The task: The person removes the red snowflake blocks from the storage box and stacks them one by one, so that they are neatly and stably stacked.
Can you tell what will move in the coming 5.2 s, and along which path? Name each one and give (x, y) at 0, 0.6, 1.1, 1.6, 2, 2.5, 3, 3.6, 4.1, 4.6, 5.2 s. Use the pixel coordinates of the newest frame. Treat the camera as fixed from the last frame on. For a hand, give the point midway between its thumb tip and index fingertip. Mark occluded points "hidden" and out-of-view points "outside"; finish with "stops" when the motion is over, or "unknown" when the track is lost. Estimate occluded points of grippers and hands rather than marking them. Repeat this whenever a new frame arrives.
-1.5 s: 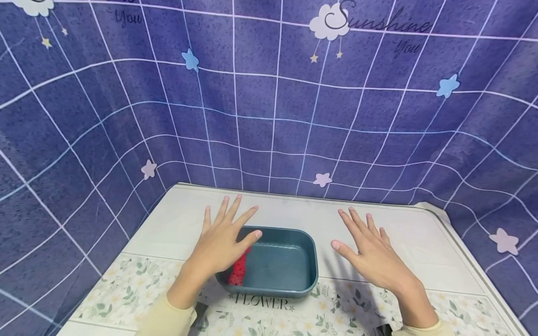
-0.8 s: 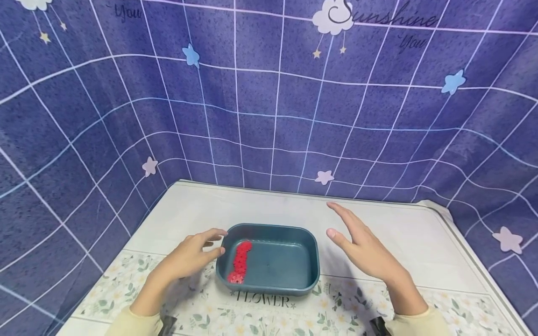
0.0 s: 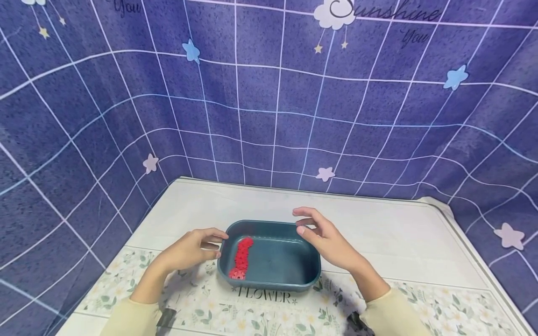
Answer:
red snowflake block: (248, 242) (248, 242) (248, 242) (248, 242) (248, 242) (245, 244) (246, 244) (253, 243) (272, 233) (302, 227) (338, 240)
right hand: (290, 220) (255, 231) (246, 241) (245, 244) (242, 246) (242, 247) (241, 248) (249, 244) (269, 235) (299, 231) (336, 243)

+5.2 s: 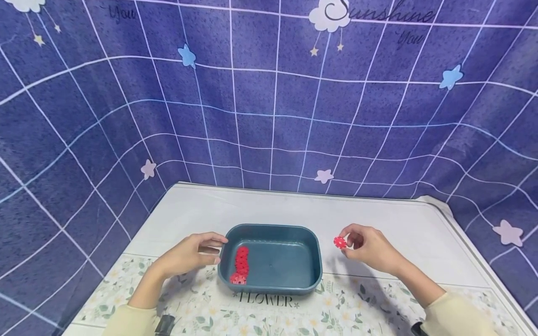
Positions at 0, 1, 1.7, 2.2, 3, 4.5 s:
red snowflake block: (340, 243) (356, 264) stops
right hand: (337, 246) (352, 268) (353, 256) (332, 236) (276, 227) (237, 276)

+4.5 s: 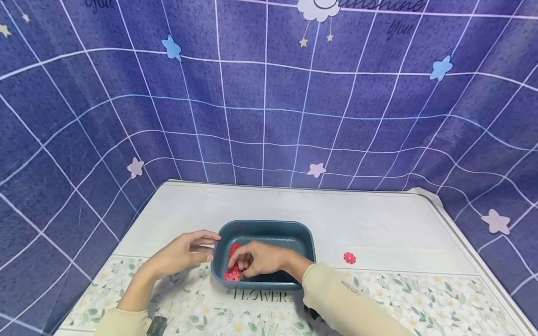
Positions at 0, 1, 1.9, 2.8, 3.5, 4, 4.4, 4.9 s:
red snowflake block: (232, 275) (232, 275) (243, 258) (298, 227) (330, 239) (350, 255) stops
right hand: (230, 274) (228, 277) (240, 260) (293, 230) (326, 243) (347, 258) stops

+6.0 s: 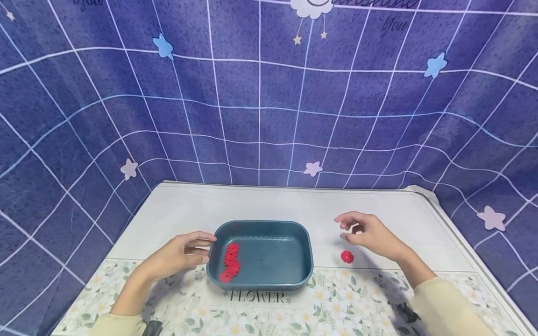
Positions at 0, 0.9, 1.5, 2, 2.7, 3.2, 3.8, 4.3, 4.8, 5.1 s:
right hand: (332, 229) (279, 230) (249, 231) (232, 244) (230, 246) stops

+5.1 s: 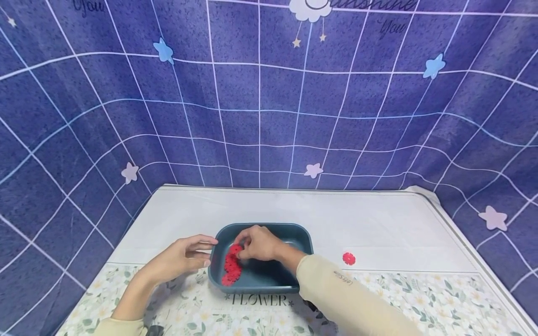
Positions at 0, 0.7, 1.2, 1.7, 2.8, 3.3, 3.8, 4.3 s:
red snowflake block: (236, 249) (258, 239) (274, 231) (293, 225) (336, 239) (349, 253) stops
right hand: (231, 252) (254, 242) (268, 234) (288, 229) (331, 244) (343, 256) (343, 259) (343, 260)

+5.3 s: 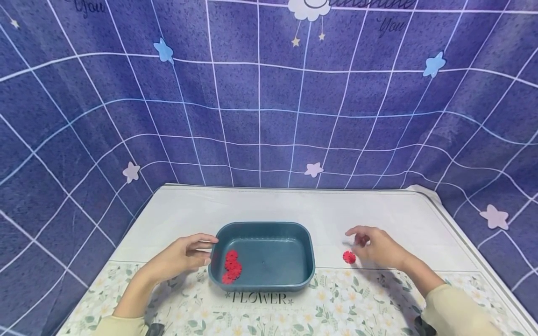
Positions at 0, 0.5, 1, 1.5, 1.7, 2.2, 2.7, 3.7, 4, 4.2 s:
right hand: (344, 243) (313, 224) (276, 228) (249, 237) (243, 242) (227, 249) (227, 254) (227, 258) stops

